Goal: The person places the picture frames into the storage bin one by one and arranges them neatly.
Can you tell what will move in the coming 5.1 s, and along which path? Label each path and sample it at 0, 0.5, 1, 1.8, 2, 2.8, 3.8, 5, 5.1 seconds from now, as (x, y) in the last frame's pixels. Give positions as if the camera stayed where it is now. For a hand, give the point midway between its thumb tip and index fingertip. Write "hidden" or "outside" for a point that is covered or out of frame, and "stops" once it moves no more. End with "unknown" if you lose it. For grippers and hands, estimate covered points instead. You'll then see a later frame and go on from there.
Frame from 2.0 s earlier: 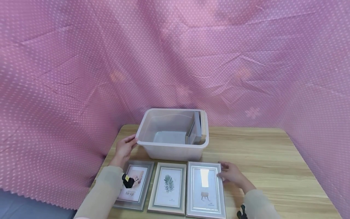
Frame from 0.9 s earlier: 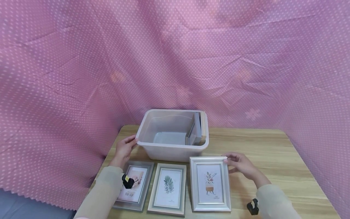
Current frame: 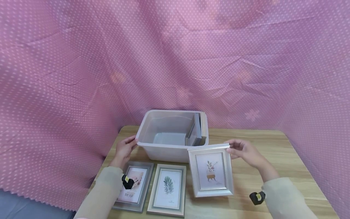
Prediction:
white picture frame with potted plant print: (211, 171) (201, 151) (193, 131) (185, 118) (184, 116) (188, 122) (188, 127) stops
right hand: (223, 148) (222, 135) (218, 123) (205, 119) (203, 118) (197, 125) (190, 133) (188, 138) (188, 138)

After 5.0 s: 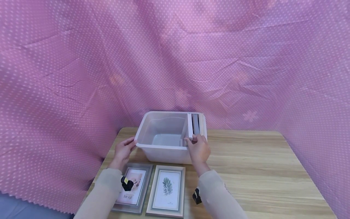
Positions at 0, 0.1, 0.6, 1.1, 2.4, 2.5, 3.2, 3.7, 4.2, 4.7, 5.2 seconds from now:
right hand: (187, 139) (187, 139) (188, 140) (189, 138) (207, 130) (207, 131) (204, 137) stops

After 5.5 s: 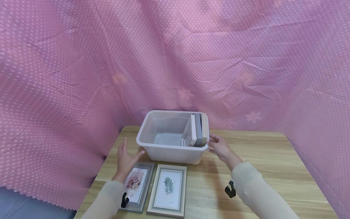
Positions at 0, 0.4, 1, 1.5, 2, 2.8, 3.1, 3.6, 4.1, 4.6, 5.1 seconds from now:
gray picture frame with pink photo: (133, 186) (133, 186) (133, 186) (134, 185) (134, 184) (132, 184) (128, 181) (122, 171) (120, 159) (116, 145) (112, 130)
left hand: (132, 144) (134, 153) (140, 158) (142, 160) (143, 162) (140, 161) (137, 157) (129, 150) (124, 145) (120, 136) (116, 123)

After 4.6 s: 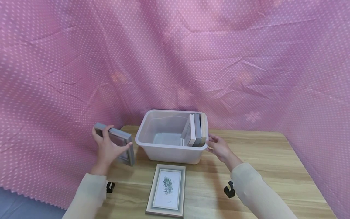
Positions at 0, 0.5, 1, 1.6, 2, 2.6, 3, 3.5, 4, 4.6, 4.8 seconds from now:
gray picture frame with pink photo: (115, 144) (111, 129) (109, 117) (128, 113) (141, 115) (160, 121) (169, 123) (174, 126) (178, 129) (181, 130) (183, 130)
left hand: (119, 135) (116, 122) (116, 114) (134, 111) (147, 113) (164, 119) (172, 123) (176, 128) (180, 132) (183, 133) (184, 133)

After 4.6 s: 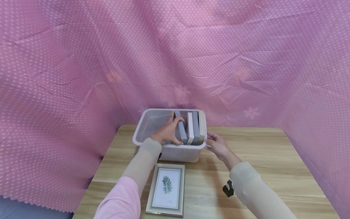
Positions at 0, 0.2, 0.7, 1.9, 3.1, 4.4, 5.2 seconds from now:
left hand: (181, 132) (182, 132) (184, 132) (185, 130) (170, 135) (172, 169) (170, 164)

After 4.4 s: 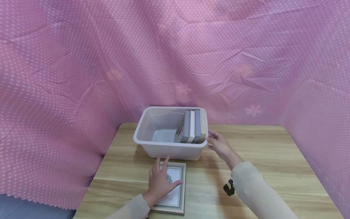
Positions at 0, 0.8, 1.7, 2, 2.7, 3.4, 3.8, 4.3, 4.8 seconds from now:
beige picture frame with green leaf print: (168, 187) (168, 187) (169, 186) (168, 188) (165, 187) (160, 182) (160, 172) (151, 159) (134, 138)
left hand: (173, 168) (171, 163) (172, 163) (173, 164) (175, 165) (170, 161) (166, 156) (155, 147) (139, 129)

